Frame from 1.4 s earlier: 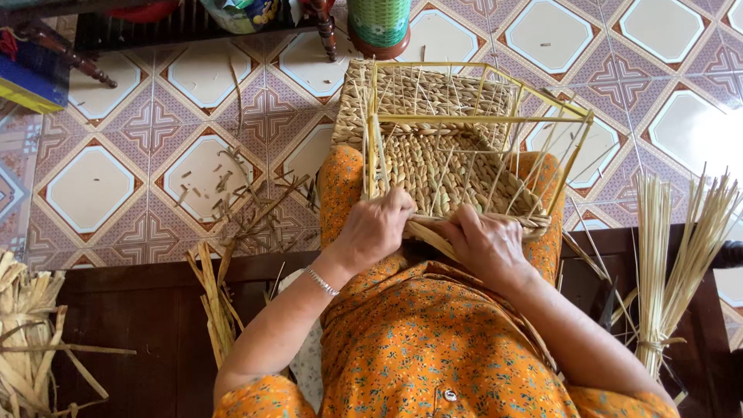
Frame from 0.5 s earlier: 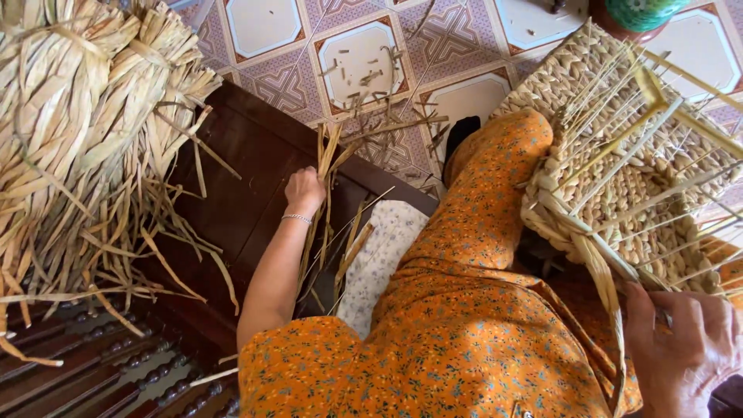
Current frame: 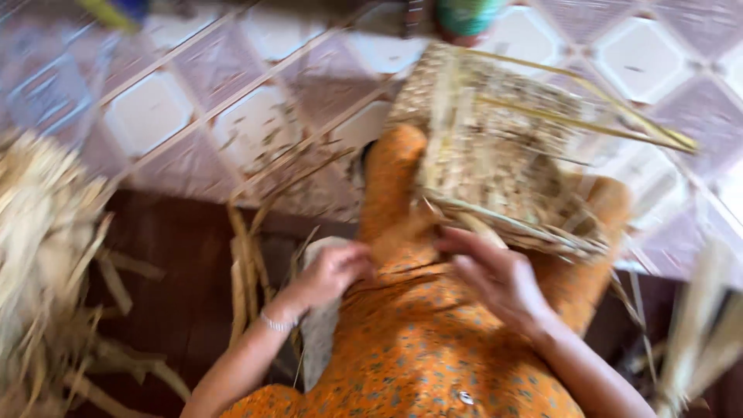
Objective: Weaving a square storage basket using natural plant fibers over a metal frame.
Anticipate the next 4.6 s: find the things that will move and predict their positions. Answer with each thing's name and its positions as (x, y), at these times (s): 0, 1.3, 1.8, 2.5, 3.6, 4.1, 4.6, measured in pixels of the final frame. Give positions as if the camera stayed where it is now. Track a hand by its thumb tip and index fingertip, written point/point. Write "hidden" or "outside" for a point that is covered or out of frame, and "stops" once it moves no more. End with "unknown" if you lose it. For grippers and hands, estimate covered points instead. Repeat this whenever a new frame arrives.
woven basket with yellow metal frame: (522, 168) (563, 173) (554, 174) (557, 175) (557, 170) (553, 172) (539, 176)
dried plant fiber strand: (401, 238) (626, 287) (618, 309) (677, 293) (680, 291) (606, 266) (616, 156)
left hand: (367, 262)/(374, 261) (483, 239)/(496, 210) (484, 204)/(492, 170) (501, 258)/(509, 234) (512, 206)/(522, 191) (503, 236)/(537, 219) (520, 213)/(520, 201)
right hand: (458, 260)/(449, 240) (494, 232)/(509, 231) (503, 268)/(529, 240) (562, 237)/(562, 233) (557, 257)/(578, 252) (589, 262)/(601, 256) (536, 229)/(534, 216)

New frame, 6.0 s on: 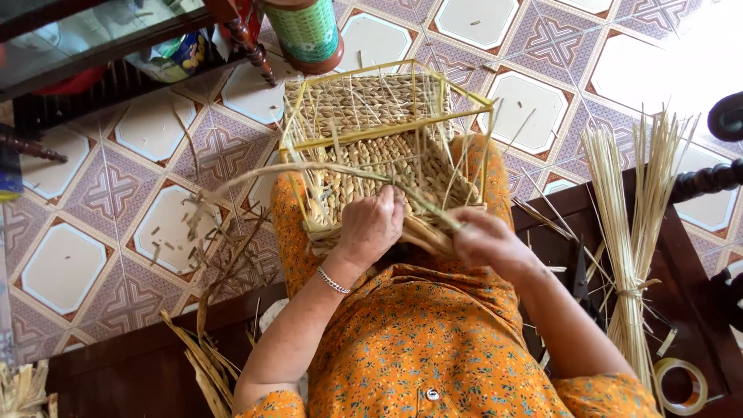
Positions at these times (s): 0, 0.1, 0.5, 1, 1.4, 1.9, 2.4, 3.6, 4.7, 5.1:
dried plant fiber strand: (389, 181) (395, 186) (473, 252) (468, 245) (428, 240) (521, 175) (526, 180) (443, 249) (568, 199) (579, 186)
left hand: (403, 198)/(394, 200) (401, 198)/(391, 212) (394, 198)/(392, 191) (412, 191)/(402, 200) (410, 206)/(421, 196) (419, 245)/(418, 220) (423, 225)/(427, 199) (420, 208)/(412, 218) (416, 217)/(437, 211) (457, 242)/(427, 233)
right hand: (460, 241)/(445, 226) (452, 232)/(441, 223) (557, 222)/(530, 233) (510, 238)/(510, 232) (442, 245)/(438, 235) (426, 210)/(432, 209) (446, 209)/(453, 215) (440, 241)/(451, 241) (476, 214)/(479, 207) (468, 209)/(481, 215)

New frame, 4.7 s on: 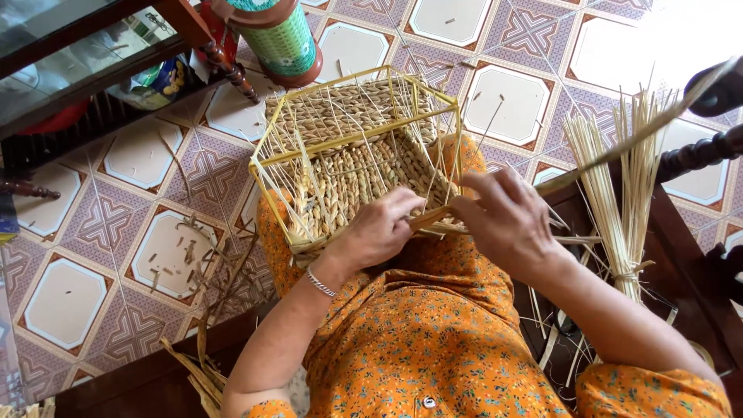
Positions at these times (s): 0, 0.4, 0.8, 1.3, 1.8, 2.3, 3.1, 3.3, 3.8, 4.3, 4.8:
dried plant fiber strand: (546, 186) (557, 171) (442, 209) (438, 216) (458, 213) (429, 152) (531, 176) (447, 210) hidden hidden hidden
left hand: (400, 216)/(420, 209) (443, 238)/(413, 231) (416, 217)/(414, 211) (417, 200)/(410, 194) (414, 224)/(432, 203) (424, 206)/(418, 201) (444, 227)/(440, 206) (433, 221)/(427, 225) (426, 244)/(427, 241) (432, 242)/(426, 243) (432, 242)/(425, 238)
right hand: (455, 209)/(457, 202) (450, 204)/(464, 208) (443, 214)/(456, 201) (450, 218)/(461, 205) (470, 220)/(475, 206) (449, 206)/(445, 194) (458, 200)/(463, 184) (440, 215)/(463, 201) (438, 217)/(462, 209) (430, 230)/(448, 201) (441, 220)/(450, 207)

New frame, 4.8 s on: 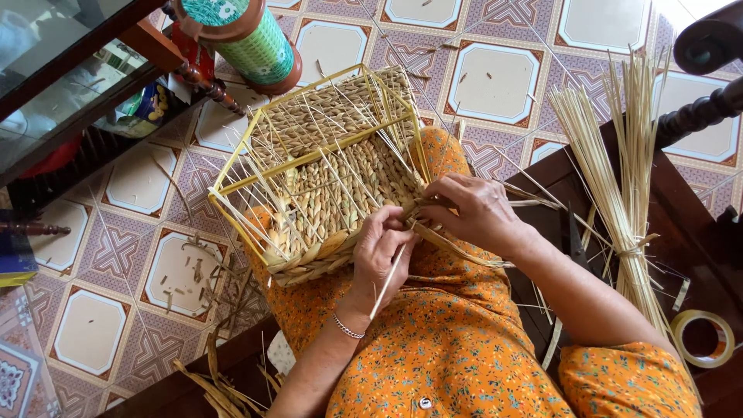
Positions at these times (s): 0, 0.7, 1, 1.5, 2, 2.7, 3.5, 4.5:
woven basket with yellow metal frame: (323, 183) (327, 181) (327, 178) (325, 180) (326, 181) (326, 178) (232, 175) (310, 155)
left hand: (417, 234)/(408, 232) (420, 195)/(406, 190) (421, 198)/(402, 163) (433, 202)/(427, 167) (423, 206)/(424, 196) (437, 195)/(427, 206) (284, 168)/(287, 185) (232, 242)/(234, 253)
right hand: (422, 212)/(429, 197) (446, 213)/(459, 207) (455, 245)/(460, 235) (453, 163)/(466, 155) (438, 174)/(427, 159) (497, 173)/(498, 163) (477, 108)/(461, 104) (424, 141)/(444, 115)

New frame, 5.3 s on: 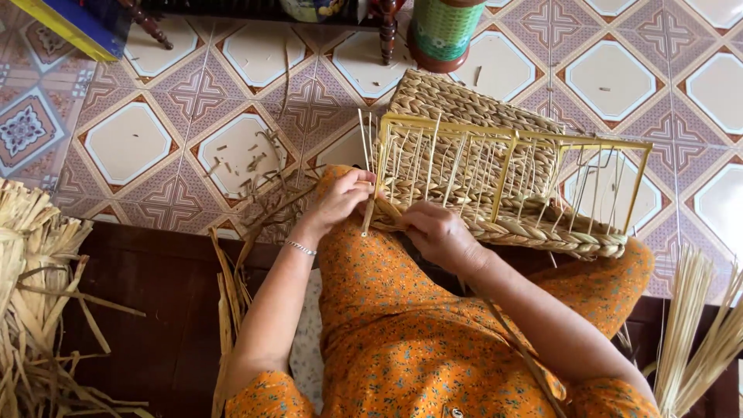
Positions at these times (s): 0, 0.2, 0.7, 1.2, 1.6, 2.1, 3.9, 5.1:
woven basket with yellow metal frame: (505, 192) (506, 190) (502, 186) (510, 186) (476, 174) (447, 167) (512, 180) (517, 186)
dried plant fiber strand: (223, 325) (223, 325) (223, 325) (223, 325) (223, 325) (219, 319) hidden (522, 241)
left hand: (373, 190)/(378, 185) (375, 214)/(371, 197) (394, 197)/(394, 190) (394, 199)/(391, 192) (395, 192)/(378, 157) (226, 298)/(215, 298) (403, 194)/(400, 184) (400, 180)/(410, 165)
right hand: (405, 232)/(401, 220) (397, 222)/(397, 217) (397, 218)/(393, 198) (410, 199)/(432, 202) (427, 196)/(440, 201) (427, 203)/(437, 210) unknown

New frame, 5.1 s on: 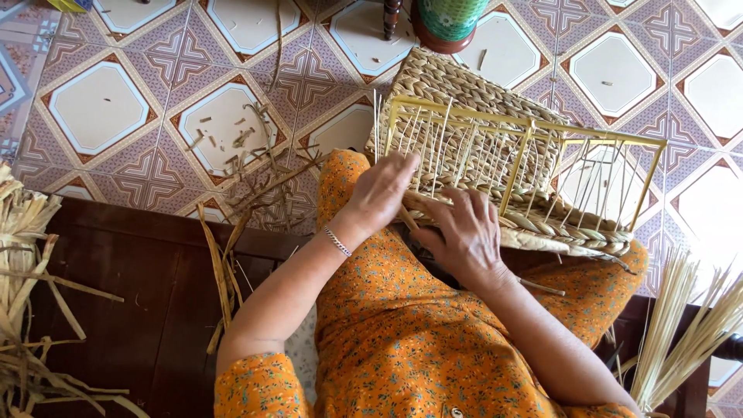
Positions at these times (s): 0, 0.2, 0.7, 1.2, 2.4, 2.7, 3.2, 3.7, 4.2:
dried plant fiber strand: (522, 240) (529, 249) (538, 253) (488, 259) (547, 262) (573, 226) (584, 213) (554, 236) (560, 239)
left hand: (398, 173)/(409, 158) (401, 182)/(403, 185) (406, 215)/(415, 196) (422, 206)/(409, 205) (413, 188)/(416, 195) (409, 218)/(421, 214) (436, 203)/(430, 199) (423, 195)/(421, 207) (436, 187)/(444, 159)
right hand: (414, 229)/(426, 202) (416, 237)/(425, 217) (437, 186)/(448, 191) (449, 193)/(453, 210) (457, 253)/(474, 245) (472, 206)/(471, 206) (470, 201)/(478, 201) (447, 206)/(465, 197) (458, 236)/(476, 218)

